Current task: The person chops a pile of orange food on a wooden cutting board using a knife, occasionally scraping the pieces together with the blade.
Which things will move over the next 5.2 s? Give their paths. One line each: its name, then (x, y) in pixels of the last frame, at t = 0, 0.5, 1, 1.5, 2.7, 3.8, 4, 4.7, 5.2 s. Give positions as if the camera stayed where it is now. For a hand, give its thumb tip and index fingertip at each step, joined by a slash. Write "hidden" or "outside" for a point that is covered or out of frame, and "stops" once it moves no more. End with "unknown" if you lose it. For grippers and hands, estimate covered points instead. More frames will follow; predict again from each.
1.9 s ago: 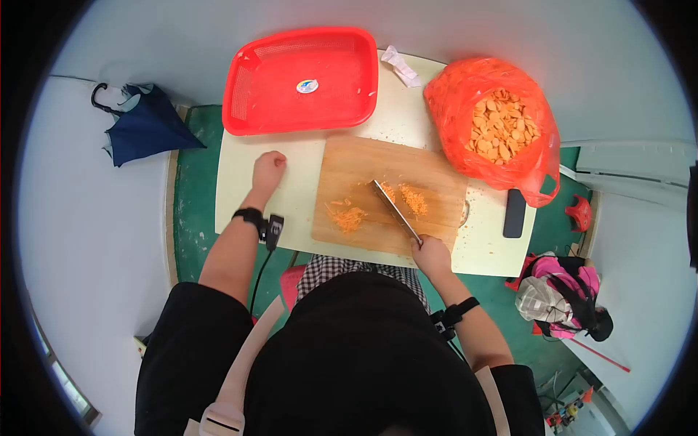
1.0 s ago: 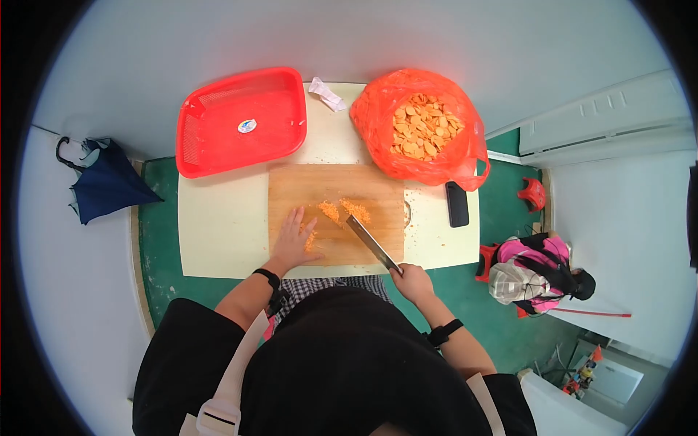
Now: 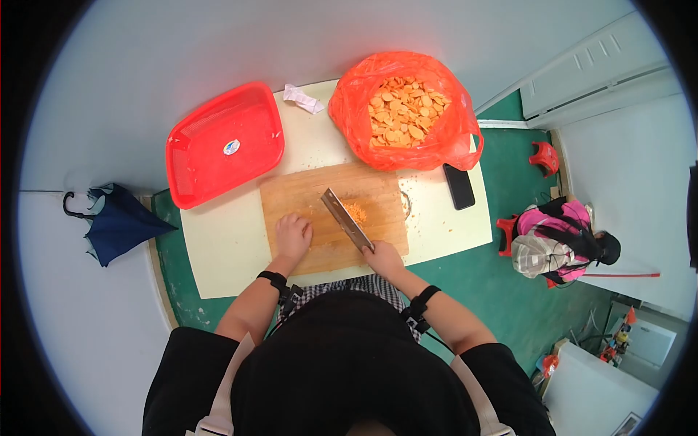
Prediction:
steel cleaver: (348, 220) (356, 220) (358, 219) (357, 223) (349, 228) (343, 232) (345, 234) (339, 231) (339, 230)
bunch of thin orange vegetable strips: (303, 232) (303, 233) (303, 233) (329, 228) (327, 226) hidden hidden hidden hidden
left hand: (309, 228)/(308, 224) (318, 239)/(313, 219) (313, 248)/(286, 224) (337, 240)/(334, 224) (332, 233)/(331, 221) stops
right hand: (363, 247)/(368, 252) (374, 248)/(380, 252) (376, 247)/(382, 252) (377, 249)/(382, 254) (373, 251)/(379, 254) (377, 253)/(380, 251) (380, 257)/(384, 257) (371, 252)/(375, 251) (372, 252)/(375, 253)

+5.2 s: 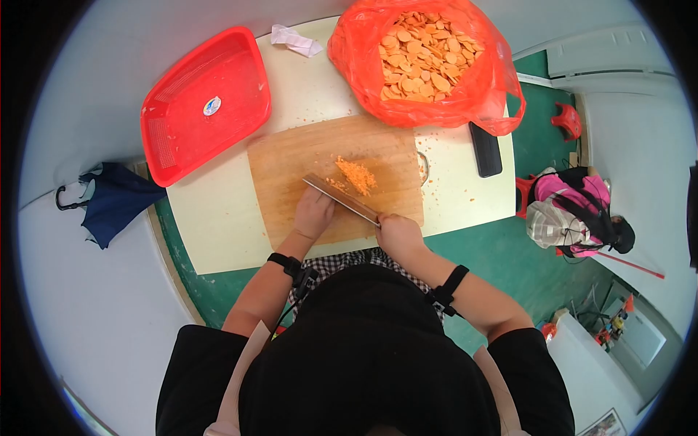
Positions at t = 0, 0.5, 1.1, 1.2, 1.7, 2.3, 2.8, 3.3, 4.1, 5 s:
steel cleaver: (342, 199) (344, 201) (362, 203) (364, 202) (354, 211) (351, 211) (360, 203) (348, 208) (345, 207) (337, 202)
right hand: (382, 226)/(384, 226) (379, 229)/(384, 230) (393, 232)/(400, 235) (393, 231)/(401, 234) (391, 236)/(396, 236) (390, 234)/(395, 234) (397, 229)/(401, 230) (390, 231)/(394, 231) (386, 228)/(390, 227) (377, 227)/(381, 226)

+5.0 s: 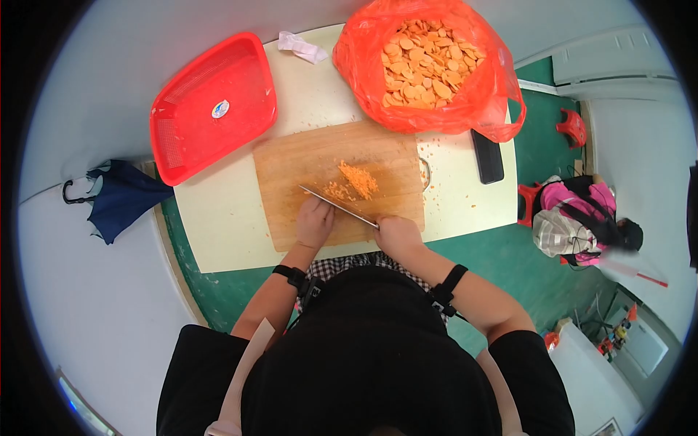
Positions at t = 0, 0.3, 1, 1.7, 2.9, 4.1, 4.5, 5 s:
steel cleaver: (339, 206) (354, 207) (347, 201) (370, 207) hidden (352, 216) (345, 211) (340, 211)
left hand: (332, 208)/(331, 202) (317, 206)/(320, 198) (329, 204)/(326, 200) (323, 196)/(321, 191) (332, 208)/(323, 194) (327, 205)/(327, 201) stops
right hand: (378, 231)/(382, 231) (388, 232)/(394, 233) (381, 228)/(388, 229) (395, 236)/(401, 240) unknown

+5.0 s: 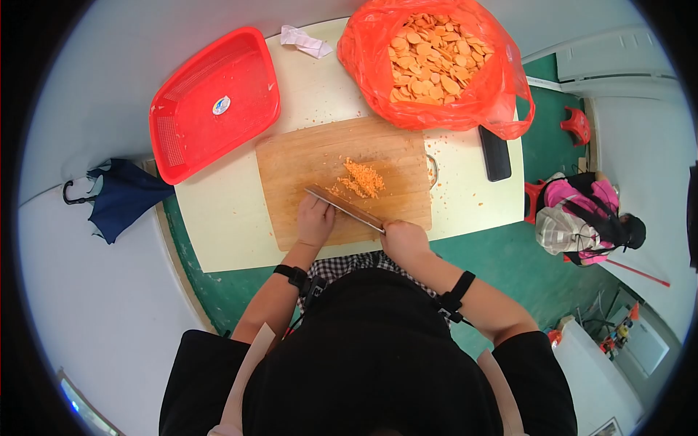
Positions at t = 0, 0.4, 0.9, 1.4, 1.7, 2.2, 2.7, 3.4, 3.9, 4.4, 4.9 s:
steel cleaver: (346, 209) (344, 207) (360, 202) (359, 216) (349, 211) (350, 211) (361, 210) (356, 215) (347, 214) (342, 206) (350, 213)
right hand: (385, 235)/(389, 234) (384, 231)/(389, 231) (397, 229)/(402, 231) (397, 238)/(403, 239) (390, 237)/(394, 236) (389, 237)/(394, 238) (397, 236)/(404, 238) (395, 238)/(401, 239) (386, 235)/(392, 233) (381, 229)/(387, 228) (390, 234)/(396, 236)

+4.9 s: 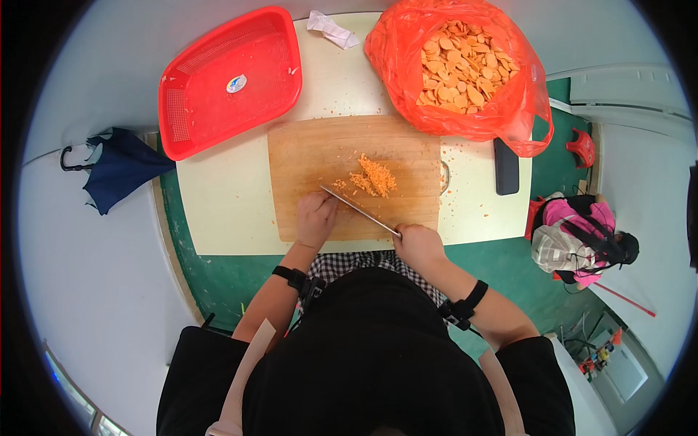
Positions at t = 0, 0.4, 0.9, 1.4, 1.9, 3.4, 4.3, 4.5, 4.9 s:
left hand: (335, 205)/(335, 200) (334, 206)/(335, 201) (334, 205)/(334, 200) (336, 205)/(335, 199) (333, 209)/(333, 202) (339, 206)/(335, 193) (338, 211)/(326, 188) (337, 209)/(323, 190) (340, 200)/(333, 190)

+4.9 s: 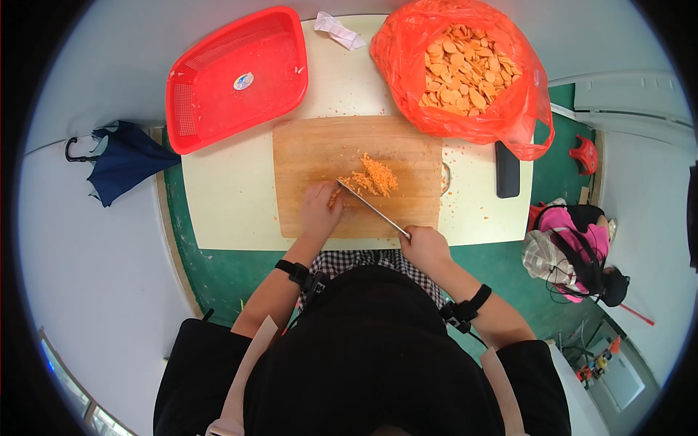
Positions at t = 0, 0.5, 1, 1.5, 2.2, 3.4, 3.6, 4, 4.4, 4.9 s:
steel cleaver: (374, 208) (375, 208) (369, 210) (361, 213) (349, 206) (359, 214) (344, 204) (367, 209) stops
left hand: (342, 197)/(335, 187) (337, 200)/(334, 185) (338, 204)/(337, 192) (335, 203)/(335, 195) (333, 205)/(336, 198) (333, 207)/(335, 199) (334, 206)/(336, 198) (338, 204)/(336, 199) (335, 206)/(334, 199) (330, 190)/(325, 178)
right hand: (402, 236)/(409, 241) (402, 235)/(410, 241) (402, 237)/(409, 242) (400, 241)/(404, 240) (390, 233)/(394, 232) (398, 241)/(403, 242) (383, 232)/(389, 230) (401, 237)/(406, 238) (402, 231)/(408, 233) (391, 239)/(396, 239)

